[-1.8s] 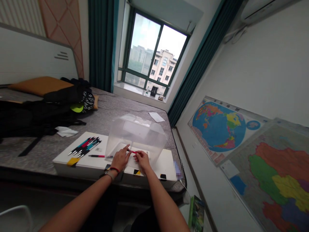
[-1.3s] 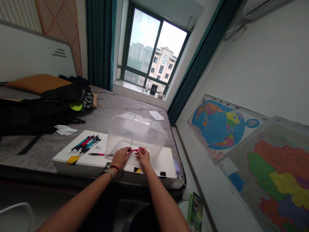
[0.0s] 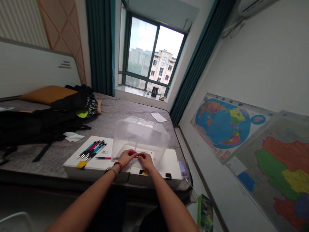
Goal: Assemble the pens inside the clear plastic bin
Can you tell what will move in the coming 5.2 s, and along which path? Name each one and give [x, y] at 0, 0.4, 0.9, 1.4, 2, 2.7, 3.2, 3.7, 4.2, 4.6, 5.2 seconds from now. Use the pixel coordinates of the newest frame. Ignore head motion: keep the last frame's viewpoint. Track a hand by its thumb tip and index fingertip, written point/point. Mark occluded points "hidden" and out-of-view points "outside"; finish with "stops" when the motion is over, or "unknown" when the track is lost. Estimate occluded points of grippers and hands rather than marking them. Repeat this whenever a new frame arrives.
red pen with black grip: [135, 155] [136, 153] [135, 152] [135, 152] [134, 152] [127, 150] [133, 151] [135, 152] stops
left hand: [138, 154]/[137, 155] [136, 150]/[136, 153] [136, 150]/[136, 153] [136, 149]/[135, 153] [136, 148]/[135, 153] [126, 144]/[127, 150] [135, 149]/[134, 151] [136, 149]/[136, 151] [137, 147]/[136, 151] [137, 147]/[136, 151] [138, 152]/[140, 148]

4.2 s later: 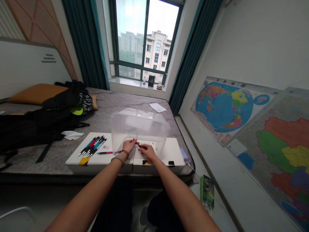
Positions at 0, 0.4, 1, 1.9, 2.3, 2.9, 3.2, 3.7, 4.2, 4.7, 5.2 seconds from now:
red pen with black grip: [137, 144] [137, 144] [137, 143] [141, 134] [140, 139] [138, 141] [138, 144] [140, 144] [138, 150] [138, 147] [137, 146]
left hand: [137, 139]/[137, 143] [137, 139]/[137, 143] [138, 144]/[140, 140] [128, 134]/[134, 134] [135, 140]/[136, 137] [138, 142]/[137, 141] [138, 146]/[138, 146] [138, 144]/[139, 150] [137, 151]/[136, 152] [137, 149]/[137, 149] [135, 146]/[134, 151]
right hand: [139, 149]/[138, 147] [140, 149]/[138, 149] [139, 150]/[140, 146] [139, 136]/[138, 135] [143, 135]/[144, 136] [143, 140]/[143, 142] [142, 139]/[142, 141] [144, 139]/[144, 142] [141, 152]/[141, 153] [139, 152]/[140, 153] [140, 149]/[140, 150]

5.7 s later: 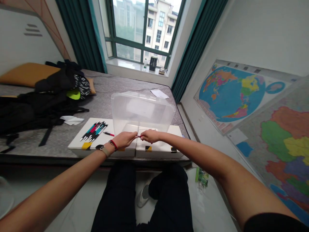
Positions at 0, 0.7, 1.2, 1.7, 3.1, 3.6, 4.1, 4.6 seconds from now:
red pen with black grip: [139, 137] [139, 128] [139, 127] [136, 131] [136, 128] [136, 128] [141, 131] [143, 132]
left hand: [137, 138]/[135, 139] [140, 128]/[141, 126] [139, 128]/[140, 124] [133, 130]/[133, 130] [132, 130]/[132, 130] [133, 130]/[132, 129] [138, 132]/[136, 130] [140, 133]/[140, 132]
right hand: [141, 139]/[142, 141] [140, 131]/[137, 132] [147, 133]/[147, 126] [146, 127]/[143, 126] [141, 129]/[138, 126] [146, 125]/[145, 126] [150, 126]/[149, 129] [151, 127]/[150, 129]

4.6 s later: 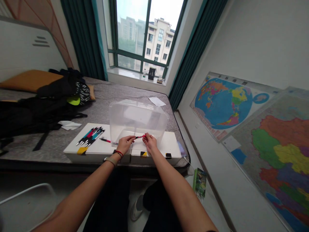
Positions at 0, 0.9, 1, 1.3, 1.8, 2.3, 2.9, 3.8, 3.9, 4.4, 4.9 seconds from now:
red pen with black grip: [139, 137] [141, 138] [141, 138] [141, 137] [142, 138] [142, 138] [142, 137] [145, 127] [146, 129] [145, 130] [135, 137]
left hand: [136, 138]/[136, 137] [137, 138]/[135, 138] [137, 138]/[135, 141] [136, 135]/[135, 141] [137, 137]/[135, 144] [138, 140]/[135, 139] [135, 135]/[133, 142] [133, 138]/[132, 138] [133, 138]/[132, 138] [133, 138]/[132, 138] [130, 134]/[130, 135]
right hand: [147, 133]/[146, 135] [147, 134]/[147, 137] [147, 134]/[147, 136] [148, 135]/[147, 136] [148, 134]/[148, 136] [148, 134]/[148, 136] [148, 134]/[148, 136] [143, 124]/[145, 126] [143, 125]/[146, 127] [145, 126]/[148, 118] [140, 132]/[142, 134]

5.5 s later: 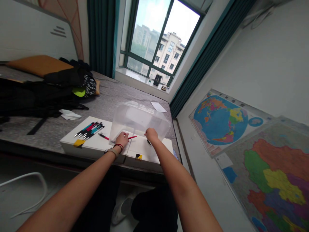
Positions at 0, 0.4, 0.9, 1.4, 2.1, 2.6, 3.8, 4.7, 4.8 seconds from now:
red pen with black grip: [131, 137] [131, 137] [132, 138] [136, 138] [141, 137] [142, 138] [145, 140] [145, 135] [145, 133]
left hand: [128, 134]/[128, 136] [128, 134]/[127, 136] [129, 132]/[128, 135] [143, 128]/[141, 127] [145, 134]/[144, 134] [143, 129]/[141, 130] [141, 139]/[142, 130] [137, 144]/[139, 134] [137, 144]/[139, 134]
right hand: [145, 135]/[146, 134] [142, 137]/[141, 137] [142, 143]/[141, 141] [143, 143]/[142, 142] [140, 142]/[143, 141] [141, 141]/[140, 141] [143, 140]/[142, 139] [143, 137]/[142, 137] [143, 134]/[142, 134]

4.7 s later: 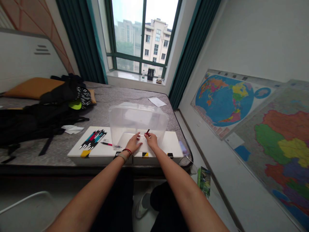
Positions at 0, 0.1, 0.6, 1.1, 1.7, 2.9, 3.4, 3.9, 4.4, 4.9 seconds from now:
red pen with black grip: [107, 144] [107, 144] [107, 144] [107, 144] [110, 145] [142, 138] stops
left hand: [141, 143]/[140, 132] [141, 143]/[140, 133] [137, 140]/[137, 133] [140, 139]/[141, 139] [113, 147]/[112, 147] [142, 140]/[142, 140] stops
right hand: [145, 135]/[144, 135] [145, 132]/[144, 132] [147, 139]/[146, 138] [146, 140]/[146, 141] [148, 138]/[148, 139] [149, 135]/[146, 143] stops

